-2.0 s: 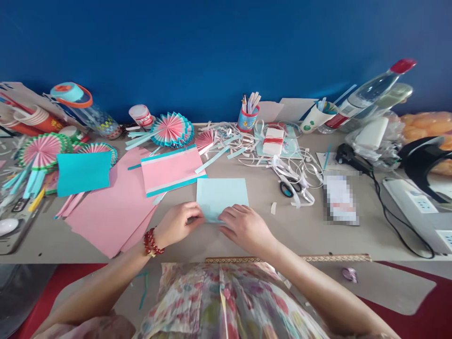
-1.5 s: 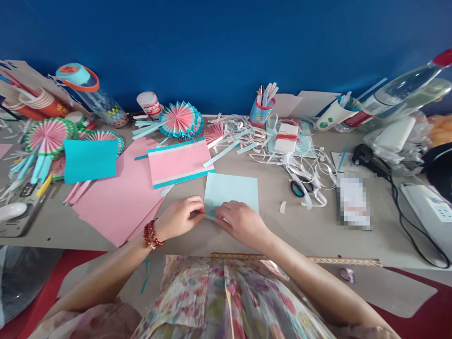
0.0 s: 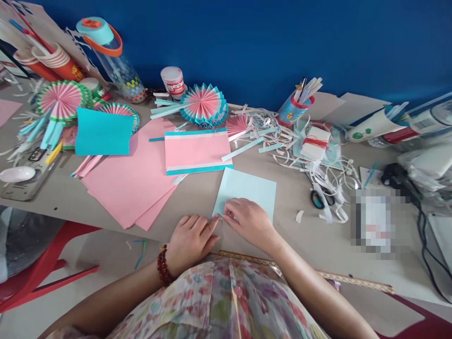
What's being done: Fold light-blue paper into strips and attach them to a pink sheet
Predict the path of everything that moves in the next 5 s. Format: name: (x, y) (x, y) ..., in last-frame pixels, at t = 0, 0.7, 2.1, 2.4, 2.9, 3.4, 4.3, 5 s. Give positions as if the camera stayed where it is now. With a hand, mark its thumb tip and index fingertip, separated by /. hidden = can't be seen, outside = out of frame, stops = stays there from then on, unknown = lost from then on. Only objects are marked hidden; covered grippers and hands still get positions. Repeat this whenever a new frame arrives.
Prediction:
left hand: (216, 236)/(218, 216) (215, 235)/(218, 216) (215, 233)/(217, 217) (214, 233)/(218, 216) (221, 232)/(223, 216) (241, 258)/(249, 230) (236, 262)/(239, 225) (235, 261)/(241, 225)
right hand: (226, 215)/(229, 217) (227, 218)/(230, 218) (260, 226)/(265, 232) (260, 226)/(265, 232) (258, 226)/(265, 232) (259, 226)/(266, 232) (270, 228)/(274, 233) (271, 227)/(276, 231)

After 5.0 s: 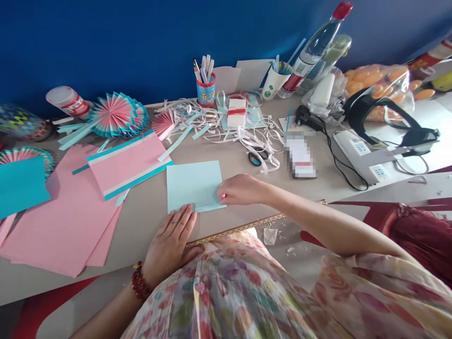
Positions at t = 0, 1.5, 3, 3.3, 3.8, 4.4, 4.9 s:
light-blue paper sheet: (195, 186) (194, 187) (194, 187) (194, 188) (194, 188) (206, 165) (190, 181)
left hand: (203, 246)/(197, 212) (204, 241)/(200, 211) (181, 244)/(169, 214) (169, 229)/(167, 211) (173, 216)/(179, 216) (203, 210)/(204, 195) (185, 208)/(191, 206)
right hand: (224, 200)/(229, 202) (228, 208)/(216, 207) (215, 224)/(208, 205) (215, 221)/(209, 206) (213, 209)/(206, 205) (200, 198)/(202, 199) (213, 212)/(207, 206)

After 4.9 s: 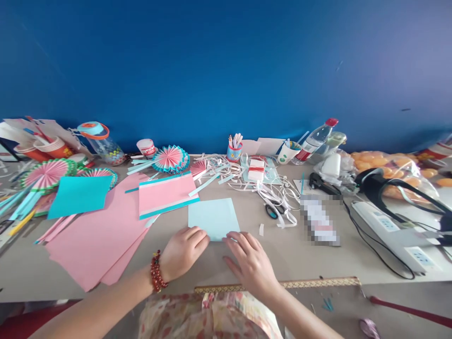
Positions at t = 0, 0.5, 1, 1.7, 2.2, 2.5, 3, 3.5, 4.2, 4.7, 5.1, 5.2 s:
left hand: (205, 243)/(209, 243) (205, 231)/(207, 235) (202, 230)/(201, 234) (201, 231)/(199, 234) (201, 233)/(199, 235) (201, 233)/(198, 235) (200, 233)/(201, 235) (198, 232)/(200, 236) (199, 232)/(200, 235) (194, 235)/(200, 237) (196, 241)/(201, 242) (195, 242)/(202, 241)
right hand: (229, 255)/(224, 247) (221, 236)/(224, 236) (218, 231)/(220, 235) (213, 232)/(220, 233) (213, 233)/(220, 234) (213, 233)/(220, 234) (225, 232)/(232, 236) (225, 234)/(233, 238) (226, 236)/(232, 238) (226, 236)/(232, 237) (231, 236)/(237, 237) (236, 235)/(241, 237)

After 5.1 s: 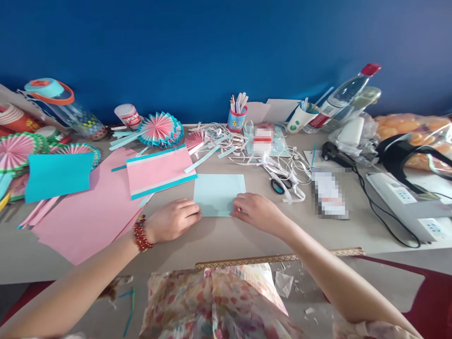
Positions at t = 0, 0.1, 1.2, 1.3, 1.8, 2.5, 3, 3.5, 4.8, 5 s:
light-blue paper sheet: (220, 194) (220, 194) (219, 194) (220, 194) (220, 194) (221, 193) (221, 194) (220, 194) (217, 198) (231, 196)
left hand: (195, 219)/(201, 219) (194, 220)/(202, 218) (196, 220)/(207, 215) (195, 221)/(207, 215) (204, 237)/(215, 214) (204, 238)/(213, 215) (205, 239)/(214, 214) (212, 243)/(218, 211) (184, 236)/(187, 223) (192, 239)/(198, 236)
right hand: (233, 212)/(239, 213) (238, 211)/(244, 213) (240, 212)/(248, 214) (241, 212)/(248, 213) (247, 211)/(238, 208) (218, 246)/(219, 209) (241, 244)/(251, 208) (226, 245)/(229, 210) (233, 220)/(233, 223) (240, 220)/(239, 225)

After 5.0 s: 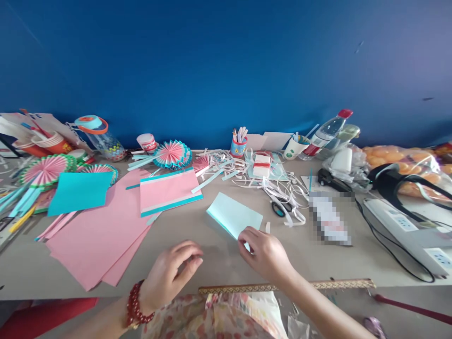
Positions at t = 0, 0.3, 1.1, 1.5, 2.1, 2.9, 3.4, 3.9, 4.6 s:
light-blue paper sheet: (234, 217) (234, 217) (218, 218) (221, 221) stops
left hand: (197, 258)/(203, 255) (219, 240)/(220, 229) (214, 239)/(211, 245) (207, 237)/(205, 241) (201, 231)/(199, 235) stops
right hand: (243, 241)/(242, 247) (231, 252)/(220, 238) (229, 248)/(228, 242) (226, 242)/(228, 240) (217, 235)/(222, 236) (216, 236)/(222, 236) (216, 236)/(221, 237) (221, 237)/(229, 240) (222, 238)/(228, 239)

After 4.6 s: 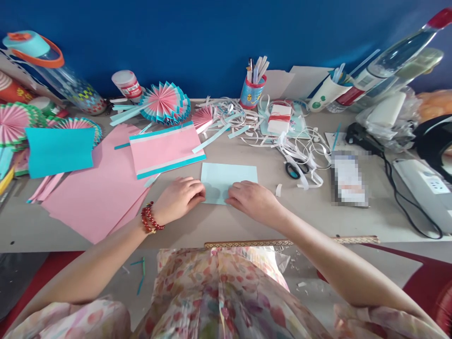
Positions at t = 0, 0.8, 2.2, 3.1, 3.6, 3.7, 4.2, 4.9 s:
left hand: (206, 196)/(201, 199) (209, 204)/(221, 204) (204, 203)/(219, 204) (220, 232)/(233, 204) (206, 228)/(210, 200) (202, 228)/(204, 200) (195, 215)/(196, 195) (212, 197)/(226, 189)
right hand: (227, 200)/(235, 200) (241, 200)/(245, 202) (251, 199)/(251, 201) (244, 224)/(242, 199) (249, 232)/(251, 204) (250, 232)/(253, 205) (236, 203)/(236, 208) (234, 213)/(229, 211)

